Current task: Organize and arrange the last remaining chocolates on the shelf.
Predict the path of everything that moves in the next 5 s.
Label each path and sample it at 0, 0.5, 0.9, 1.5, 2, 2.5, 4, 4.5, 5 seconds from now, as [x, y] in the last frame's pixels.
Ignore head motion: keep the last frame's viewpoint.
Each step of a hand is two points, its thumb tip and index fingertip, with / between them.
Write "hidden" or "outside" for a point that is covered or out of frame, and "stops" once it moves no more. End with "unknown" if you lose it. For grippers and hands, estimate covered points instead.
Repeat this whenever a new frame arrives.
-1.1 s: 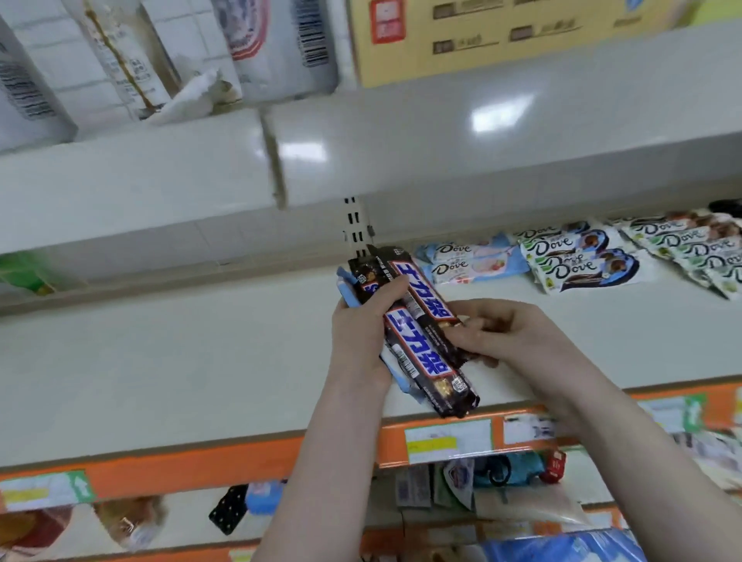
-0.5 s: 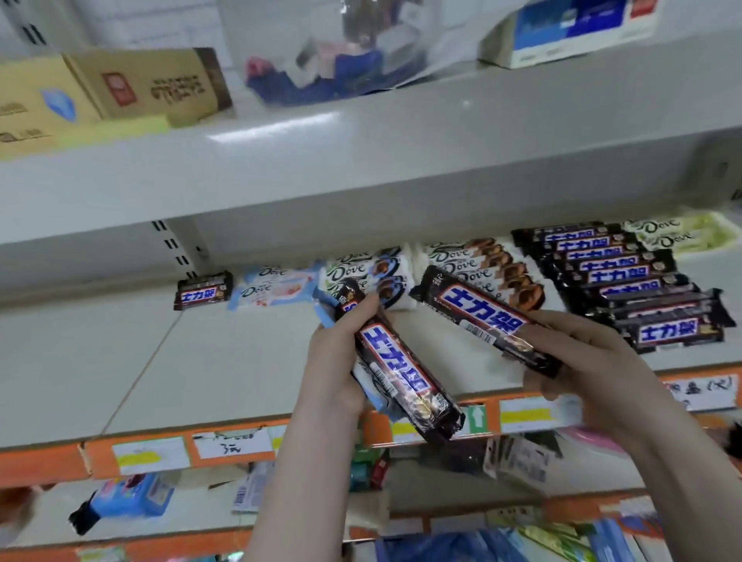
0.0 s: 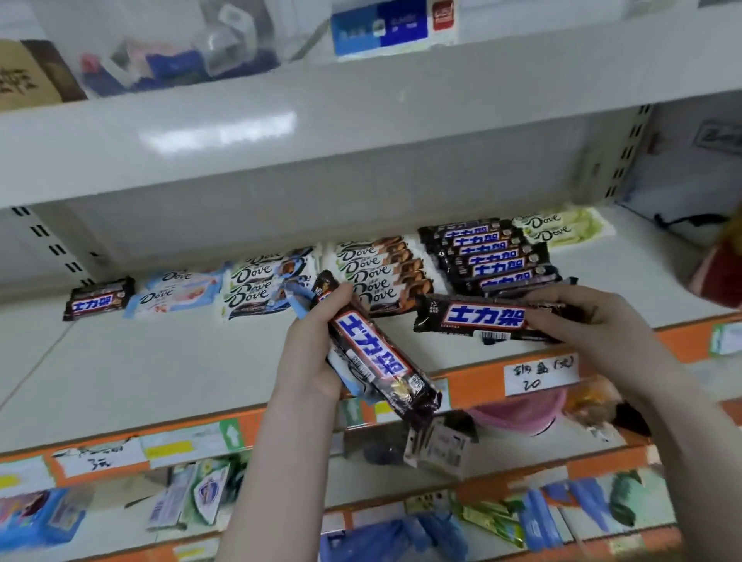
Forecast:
large Snickers bar: [493, 317] [546, 321] [534, 322] [519, 311] [541, 302] [541, 302] [541, 302] [541, 302] hidden
large Snickers bar: [378, 355] [507, 344] [498, 338] [493, 343] [496, 342] [561, 313] [553, 325] [557, 329] hidden
small Snickers bar: [326, 285] [417, 292] [414, 285] [417, 289] [408, 301] [423, 323] [444, 340] [329, 377] outside
light blue Dove chocolate bar: [340, 359] [450, 364] [445, 357] [443, 358] [438, 355] [430, 362] [443, 385] [337, 432] outside
left hand: [358, 286]/[359, 304] [447, 283]/[460, 296] [444, 279]/[450, 295] [446, 283]/[458, 296] [442, 281]/[443, 296] [421, 301]/[432, 297] [447, 325]/[451, 317] [318, 357]/[339, 359] outside
right hand: [528, 311]/[518, 304] [570, 305]/[559, 295] [545, 333]/[530, 295] [536, 314]/[531, 289] [506, 359]/[493, 333] [574, 302]/[560, 295] [557, 309]/[539, 285] [359, 382]/[349, 367] [14, 434]/outside

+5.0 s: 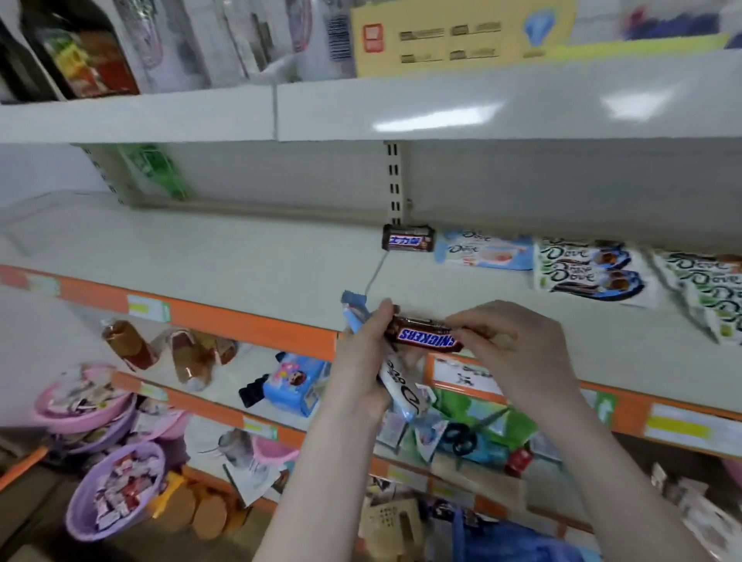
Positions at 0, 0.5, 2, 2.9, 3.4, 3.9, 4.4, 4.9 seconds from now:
small Snickers bar: [423, 336] [388, 297] [409, 248] [403, 244] stops
light blue Dove chocolate bar: [391, 369] [357, 313] [323, 301] [322, 287] [350, 288] [449, 286] [483, 307] [476, 268]
left hand: [395, 303]/[406, 313] [369, 294]/[369, 264] [335, 262]/[336, 267] [294, 231]/[332, 248] [313, 239]/[364, 241] [455, 294]/[461, 285] [475, 316]/[471, 317] [447, 265]/[452, 255]
right hand: [452, 331]/[440, 329] [402, 307]/[399, 273] [416, 247]/[409, 234] [411, 237]/[408, 228] [372, 301]/[371, 297] [469, 315]/[465, 312] [511, 289]/[519, 275] [508, 266]/[512, 259]

